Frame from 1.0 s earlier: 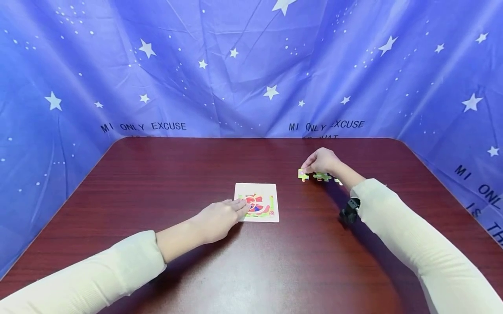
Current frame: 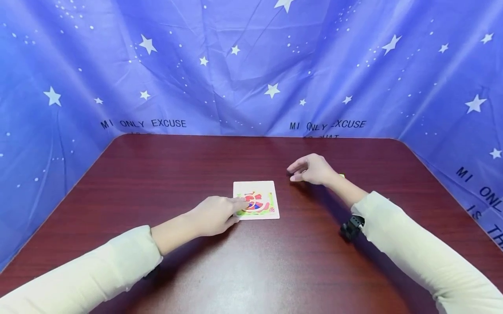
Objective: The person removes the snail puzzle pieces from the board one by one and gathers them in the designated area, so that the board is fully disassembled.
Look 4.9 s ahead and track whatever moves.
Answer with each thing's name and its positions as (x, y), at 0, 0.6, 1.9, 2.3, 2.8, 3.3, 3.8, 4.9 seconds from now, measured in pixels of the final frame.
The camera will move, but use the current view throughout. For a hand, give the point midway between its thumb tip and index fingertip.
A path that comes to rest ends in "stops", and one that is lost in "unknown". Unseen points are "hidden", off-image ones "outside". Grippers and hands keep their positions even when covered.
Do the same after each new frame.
right hand: (294, 176) (272, 195) stops

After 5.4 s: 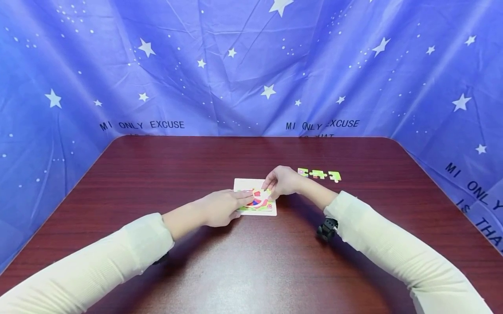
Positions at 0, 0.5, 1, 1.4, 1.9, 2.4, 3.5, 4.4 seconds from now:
pink, cream and green edge puzzle piece: (266, 195) (266, 195) (266, 195) (266, 197) (265, 196) (265, 195) (266, 191) (277, 185)
left hand: (250, 207) (251, 208) (252, 208) (253, 213) (254, 213) (255, 212) (256, 215) (259, 215)
right hand: (271, 197) (272, 197) (272, 198) (272, 199) (271, 198) (271, 198) (270, 191) (283, 182)

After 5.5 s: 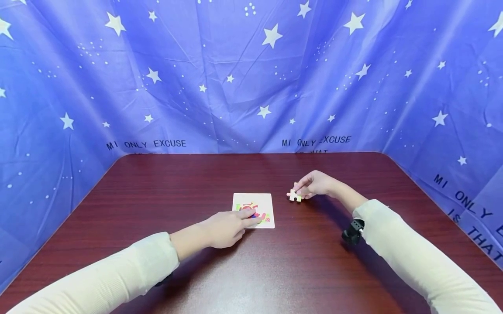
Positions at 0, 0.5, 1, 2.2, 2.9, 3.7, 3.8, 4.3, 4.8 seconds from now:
pink, cream and green edge puzzle piece: (295, 195) (309, 197) (324, 201) (334, 201) stops
left hand: (257, 226) (257, 226) (255, 226) (256, 226) (254, 225) (247, 224) stops
right hand: (300, 194) (315, 197) (329, 200) (337, 193) (309, 193) (270, 201) (266, 203) (257, 207) (259, 208)

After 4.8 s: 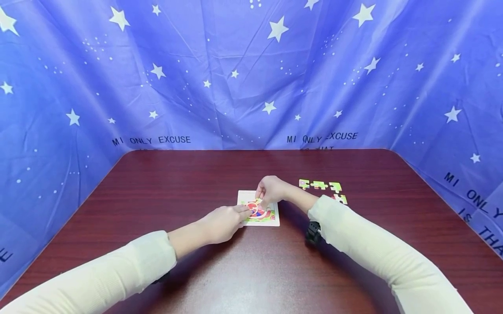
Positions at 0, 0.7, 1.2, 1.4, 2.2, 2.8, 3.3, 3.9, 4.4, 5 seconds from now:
red and orange four-tabbed puzzle piece: (259, 206) (257, 205) (257, 205) (257, 204) (272, 204) (290, 204) (305, 201) (317, 198) (321, 197) (322, 197)
right hand: (263, 206) (261, 205) (261, 202) (261, 200) (276, 197) (294, 197) (308, 195) (320, 192) (325, 192) (325, 192)

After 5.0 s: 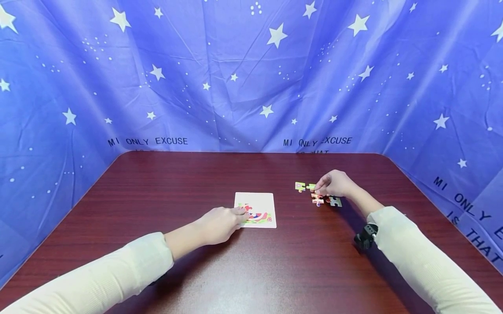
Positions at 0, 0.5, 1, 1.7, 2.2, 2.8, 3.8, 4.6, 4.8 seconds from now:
right hand: (320, 194) (321, 190) (306, 191) (276, 198) (258, 204) (252, 209) (252, 208) (249, 204) (251, 202)

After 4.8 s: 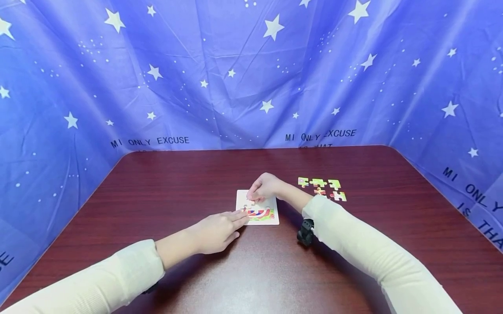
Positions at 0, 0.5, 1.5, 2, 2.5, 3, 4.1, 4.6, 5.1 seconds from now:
red and green edge puzzle piece: (251, 202) (263, 199) (278, 194) (293, 190) (303, 193) (305, 191) hidden hidden hidden
right hand: (252, 200) (265, 196) (282, 192) (298, 188) (308, 190) (312, 190) (287, 199) (273, 211) (273, 214)

